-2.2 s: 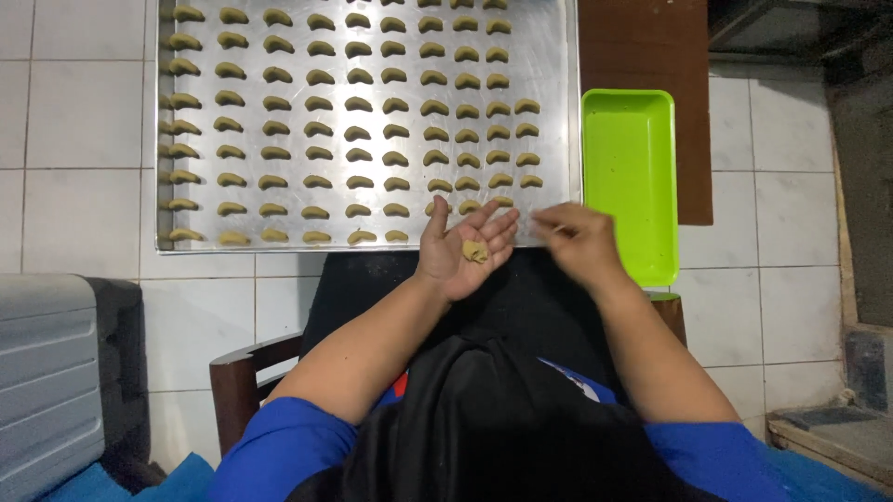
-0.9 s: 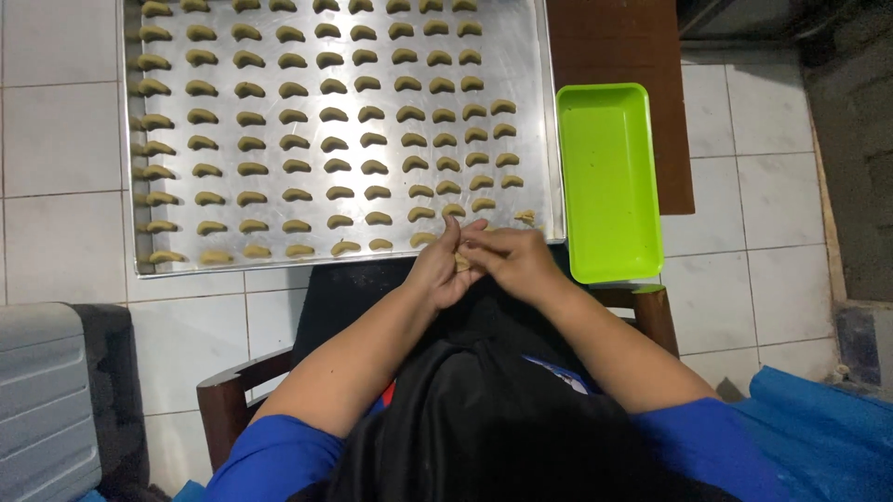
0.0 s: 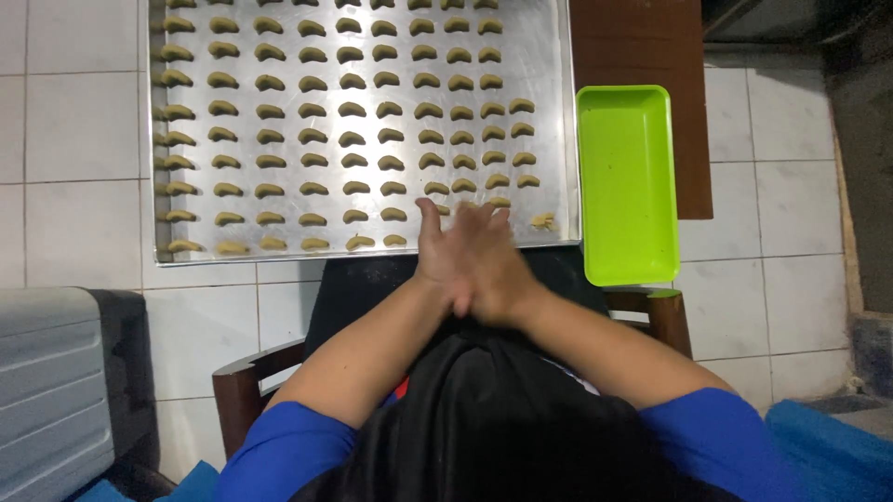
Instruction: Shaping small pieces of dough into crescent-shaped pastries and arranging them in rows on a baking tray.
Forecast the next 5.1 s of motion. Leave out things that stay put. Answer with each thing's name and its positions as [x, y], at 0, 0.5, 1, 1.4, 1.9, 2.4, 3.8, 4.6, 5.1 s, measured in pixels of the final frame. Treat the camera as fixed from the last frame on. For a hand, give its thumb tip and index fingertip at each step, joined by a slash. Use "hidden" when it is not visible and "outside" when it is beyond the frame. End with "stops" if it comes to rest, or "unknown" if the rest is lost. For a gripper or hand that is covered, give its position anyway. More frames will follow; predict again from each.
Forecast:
left hand: [413, 196]/[479, 201] [459, 263]/[494, 171] [426, 202]/[518, 207] [441, 199]/[527, 203] [432, 343]/[459, 218] [444, 206]/[515, 218] [454, 211]/[525, 217] [435, 213]/[511, 215] [444, 212]/[527, 213]
right hand: [443, 299]/[447, 236] [460, 271]/[490, 198] [463, 247]/[493, 189] [475, 249]/[524, 158] [463, 266]/[507, 172] [479, 274]/[476, 257] [455, 240]/[509, 160] [439, 362]/[458, 249] [465, 266]/[524, 163]

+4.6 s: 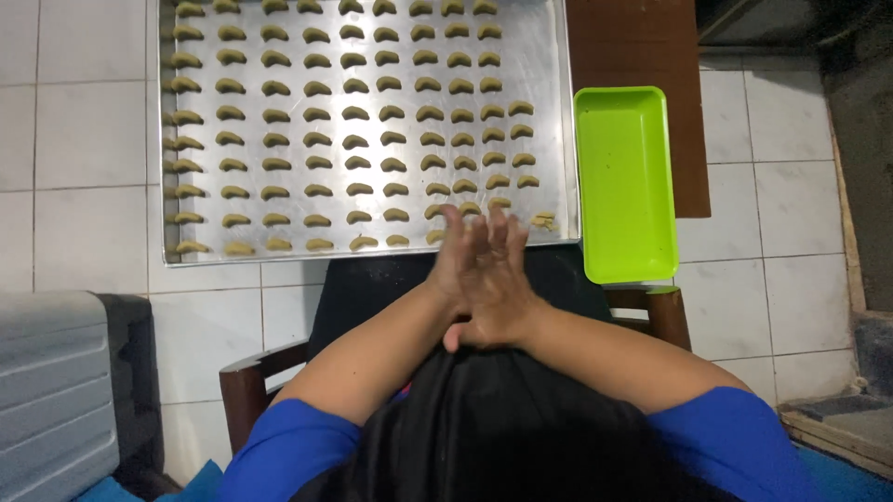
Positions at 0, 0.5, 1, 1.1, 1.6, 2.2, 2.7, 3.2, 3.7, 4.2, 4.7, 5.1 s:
left hand: [438, 206]/[512, 208] [446, 204]/[529, 206] [435, 197]/[517, 200] [437, 202]/[515, 199] [446, 332]/[476, 208] [453, 198]/[535, 206] [430, 198]/[516, 206] [448, 198]/[536, 207] [434, 190]/[510, 198] [442, 207]/[495, 182] [439, 216]/[513, 169] [433, 202]/[496, 179]
right hand: [441, 352]/[460, 240] [467, 256]/[526, 156] [449, 324]/[462, 231] [480, 224]/[524, 163] [458, 283]/[500, 187] [478, 235]/[527, 152] [466, 267]/[488, 177] [456, 233]/[508, 160] [442, 308]/[459, 220] [474, 199]/[530, 142] [452, 243]/[493, 183] [472, 222]/[518, 147]

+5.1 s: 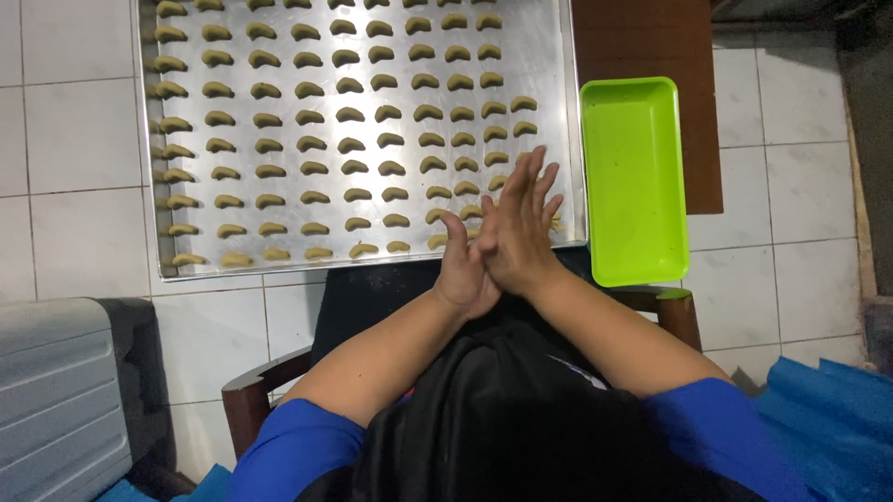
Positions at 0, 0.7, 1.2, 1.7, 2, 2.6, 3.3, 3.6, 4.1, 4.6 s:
small dough piece: hidden [494, 245] [506, 225] [504, 176] [503, 149] [518, 81] stops
small dough piece: [555, 222] [555, 222] [555, 222] [555, 222] [555, 222] [555, 222] [555, 222] [541, 228] [500, 243] [497, 251]
left hand: [434, 216]/[498, 187] [442, 202]/[495, 191] [496, 175]/[516, 180] [494, 156]/[511, 148] [482, 127]/[485, 119] [471, 132]/[476, 120] [479, 146]/[486, 138] [496, 160]/[502, 152] [474, 192]/[517, 202] [476, 210]/[507, 208]
right hand: [474, 237]/[521, 156] [490, 252]/[489, 233] [501, 232]/[500, 212] [495, 191]/[491, 186] [498, 157]/[504, 155] [525, 94]/[522, 79] [549, 189]/[553, 192] [537, 228]/[547, 225] [504, 242]/[498, 224] [495, 261]/[487, 241]

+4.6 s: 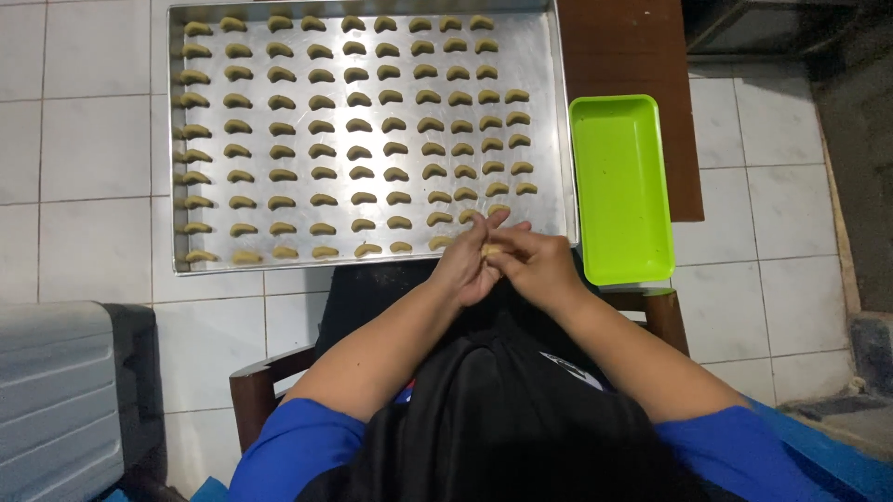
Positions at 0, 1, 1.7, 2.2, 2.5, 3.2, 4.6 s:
small dough piece: [494, 250] [464, 243] hidden hidden hidden hidden hidden
left hand: [475, 212]/[504, 212] [437, 194]/[480, 196] [453, 202]/[495, 206] [433, 195]/[515, 189] [437, 201]/[495, 192] [436, 201]/[500, 193] [441, 183]/[521, 179]
right hand: [492, 256]/[485, 237] [548, 216]/[544, 210] [444, 304]/[463, 202] [468, 243]/[494, 175] [466, 273]/[486, 203] [468, 277]/[491, 203] [450, 286]/[490, 202]

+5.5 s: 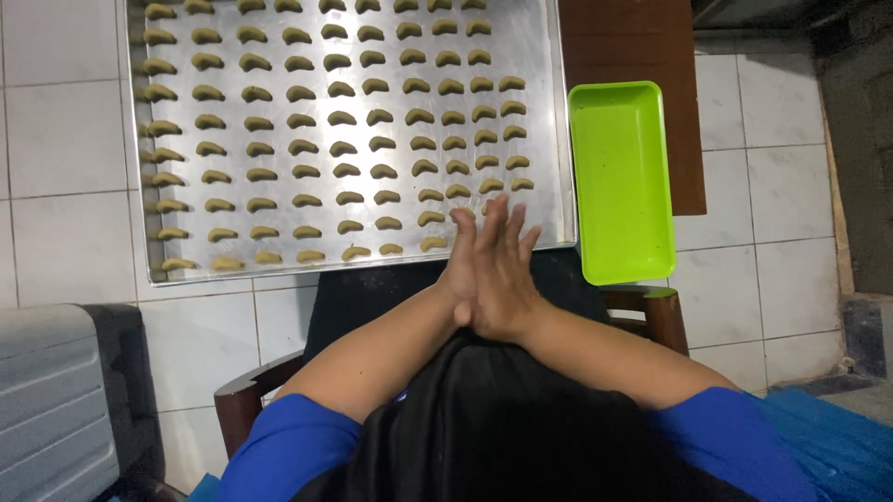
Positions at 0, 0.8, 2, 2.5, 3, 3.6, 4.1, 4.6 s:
small dough piece: hidden [493, 256] hidden [531, 198] [528, 200] stops
left hand: [442, 204]/[514, 189] [447, 196]/[539, 198] [502, 216]/[507, 205] [505, 199]/[496, 183] [514, 215]/[515, 204] [514, 202]/[511, 208] [504, 210]/[509, 198] [501, 228]/[501, 205]
right hand: [444, 319]/[492, 210] [475, 235]/[531, 158] [504, 245]/[502, 235] [532, 206]/[532, 192] [535, 216]/[533, 196] [529, 214]/[530, 200] [542, 233]/[540, 229] [534, 233]/[536, 230]

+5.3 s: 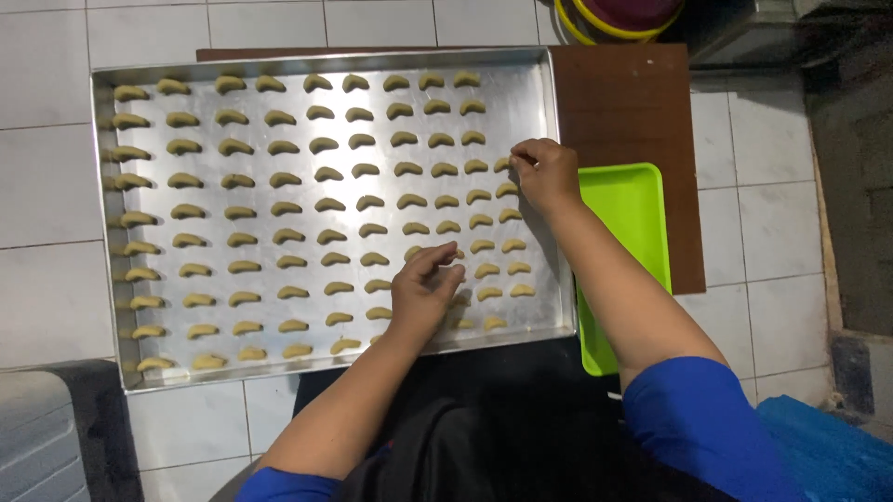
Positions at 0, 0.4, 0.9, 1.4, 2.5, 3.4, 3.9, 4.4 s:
crescent dough piece: [473, 138] [473, 138] [473, 142] [464, 302] hidden hidden [478, 368] [479, 362]
left hand: [463, 268]/[454, 245] [448, 250]/[444, 233] [442, 242]/[437, 224] [410, 242]/[503, 247] [438, 499]/[476, 359] [427, 327]/[509, 286] [421, 310]/[524, 300] [428, 309]/[481, 271]
right hand: [515, 159]/[512, 150] [501, 149]/[499, 141] [472, 148]/[472, 132] [477, 295]/[463, 225] [450, 405]/[502, 288] [456, 361]/[501, 305] [463, 353]/[519, 259] [478, 373]/[475, 356]

